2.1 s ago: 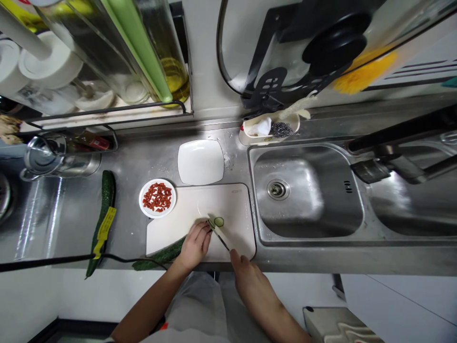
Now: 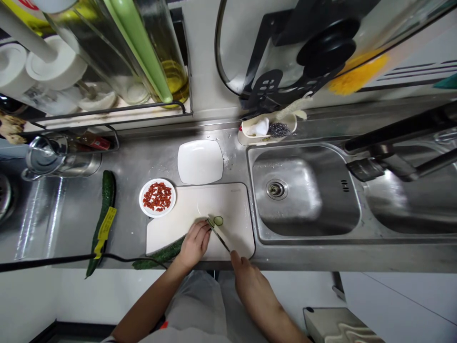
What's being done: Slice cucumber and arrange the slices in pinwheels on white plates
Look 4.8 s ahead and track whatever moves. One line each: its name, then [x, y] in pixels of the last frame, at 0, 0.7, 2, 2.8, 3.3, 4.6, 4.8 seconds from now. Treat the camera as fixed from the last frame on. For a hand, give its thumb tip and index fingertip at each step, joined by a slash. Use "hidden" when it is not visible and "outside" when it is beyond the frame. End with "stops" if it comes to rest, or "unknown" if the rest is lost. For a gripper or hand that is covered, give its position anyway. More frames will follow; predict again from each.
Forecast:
kitchen knife: [221, 239] [218, 232] [223, 224] [229, 244] [219, 234] [218, 234] [217, 231]
bunch of cucumber slices: [218, 220] [218, 220] [224, 222] [225, 211] stops
right hand: [246, 269]/[232, 256] [239, 258]/[229, 253] [241, 247]/[233, 229] [242, 262]/[234, 247] [237, 265]/[227, 248] [240, 262]/[228, 250] [238, 259]/[227, 250]

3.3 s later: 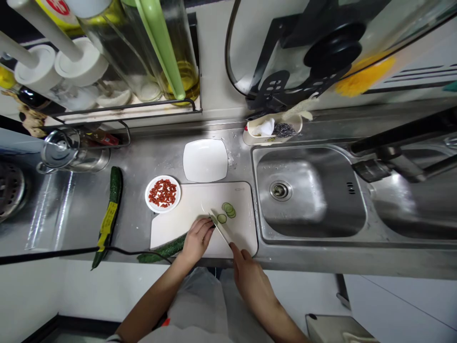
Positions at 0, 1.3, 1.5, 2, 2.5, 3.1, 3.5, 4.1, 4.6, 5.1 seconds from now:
kitchen knife: [223, 232] [221, 231] [221, 228] [219, 224] [216, 221] [223, 236] [223, 236] [220, 227] [217, 223] [218, 222]
right hand: [240, 261]/[231, 245] [243, 259]/[231, 247] [241, 256]/[230, 247] [234, 249]/[227, 243] [230, 243]/[223, 235] [245, 264]/[233, 251] [245, 265]/[234, 253] [237, 252]/[229, 247] [232, 246]/[225, 239] [232, 245]/[226, 236]

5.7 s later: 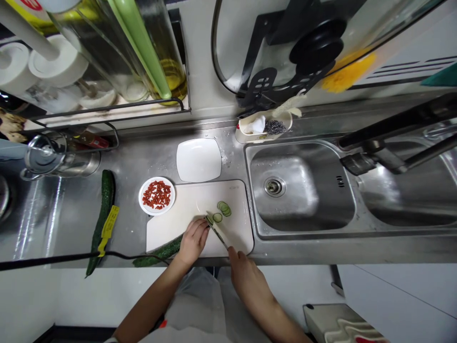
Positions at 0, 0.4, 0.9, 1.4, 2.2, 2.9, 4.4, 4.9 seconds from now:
kitchen knife: [219, 236] [219, 233] [216, 229] [217, 228] [217, 226] [220, 237] [213, 223] [213, 221]
left hand: [206, 230]/[211, 224] [207, 230]/[211, 223] [207, 230]/[211, 224] [207, 230]/[212, 223] [206, 231]/[211, 223] [207, 231]/[211, 224] [206, 230]/[211, 223] [198, 234]/[203, 217]
right hand: [240, 263]/[230, 252] [239, 260]/[229, 252] [234, 252]/[225, 247] unknown

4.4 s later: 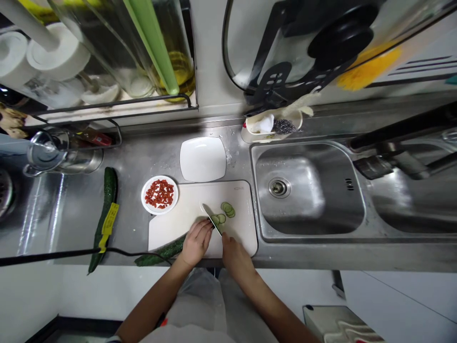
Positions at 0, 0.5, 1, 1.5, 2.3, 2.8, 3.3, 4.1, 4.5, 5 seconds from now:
kitchen knife: [216, 224] [216, 221] [217, 227] [222, 229] [229, 235] [237, 241] [239, 256] [233, 256] [230, 256] [232, 243]
cucumber with a cut end: [171, 249] [174, 247] [148, 254] [139, 259] [143, 255] stops
left hand: [209, 232]/[215, 224] [201, 235]/[206, 218] [168, 234]/[167, 219] [173, 235]/[171, 222] [231, 240]/[234, 233] [226, 245]/[230, 237] [219, 226]/[224, 224] [223, 219]/[222, 220] [220, 217]/[224, 217] [205, 222]/[208, 217]
right hand: [231, 246]/[222, 234] [230, 244]/[225, 233] [231, 245]/[229, 240] [234, 252]/[230, 239] [239, 254]/[237, 255] [246, 262]/[244, 262] [255, 281]/[251, 280] [252, 282]/[247, 279] [247, 278]/[240, 274] [246, 259]/[238, 250]

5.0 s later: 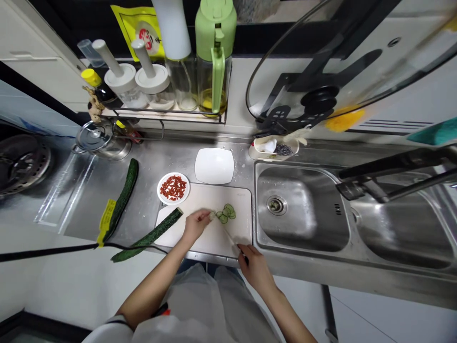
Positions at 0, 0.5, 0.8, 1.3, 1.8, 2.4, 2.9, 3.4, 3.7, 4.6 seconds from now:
kitchen knife: [231, 239] [227, 234] [220, 236] [219, 237] [221, 240] [224, 245] [226, 249] [226, 248] [229, 245] [219, 239]
thin cucumber slice: [212, 215] [209, 220] [208, 220] [209, 220] [209, 220] [192, 204] stops
thin cucumber slice: hidden hidden hidden hidden hidden hidden hidden [220, 213] [211, 220] [208, 221]
left hand: [210, 216]/[213, 214] [206, 219]/[207, 221] [204, 218]/[206, 220] [204, 219]/[206, 219] [204, 219]/[206, 220] [191, 203]/[191, 202] [223, 215]/[222, 211] [221, 216]/[222, 215] [207, 220]/[209, 220] [203, 220]/[206, 220]
right hand: [243, 254]/[236, 246] [238, 252]/[233, 246] [233, 256]/[228, 251] [231, 257]/[226, 251] [236, 263]/[228, 257] [241, 271]/[233, 263] [242, 271]/[233, 261] [242, 272]/[233, 262] [244, 270]/[237, 264] [232, 260]/[225, 255]

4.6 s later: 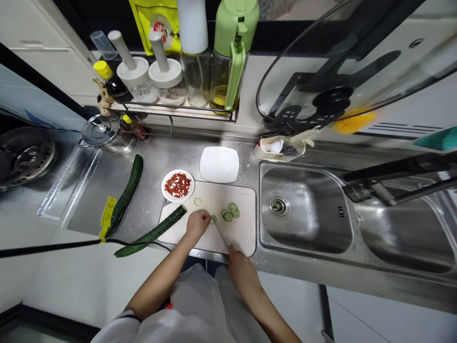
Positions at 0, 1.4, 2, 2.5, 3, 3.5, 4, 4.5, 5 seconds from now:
kitchen knife: [224, 237] [227, 244] [229, 247] [228, 244] [229, 245] [227, 235] [225, 233] [227, 237] [228, 240]
thin cucumber slice: [213, 219] [198, 202] [198, 202] [198, 202] [198, 202] [198, 202] [198, 202] [198, 202] hidden
thin cucumber slice: hidden hidden hidden [216, 213] [214, 215] [214, 216] [214, 215] [214, 215] [200, 202]
left hand: [208, 218]/[211, 218] [221, 213]/[222, 211] [228, 217]/[229, 215] [215, 215]/[219, 211] [210, 215]/[213, 216] [209, 215]/[211, 217] [209, 215]/[211, 216] [209, 215]/[211, 217] [196, 202]/[197, 199]
right hand: [236, 258]/[229, 253] [246, 271]/[236, 260] [245, 272]/[236, 260] [246, 271]/[237, 262] [246, 268]/[238, 262] [240, 256]/[234, 252] [238, 254]/[230, 248] [242, 263]/[233, 252] [247, 268]/[237, 258]

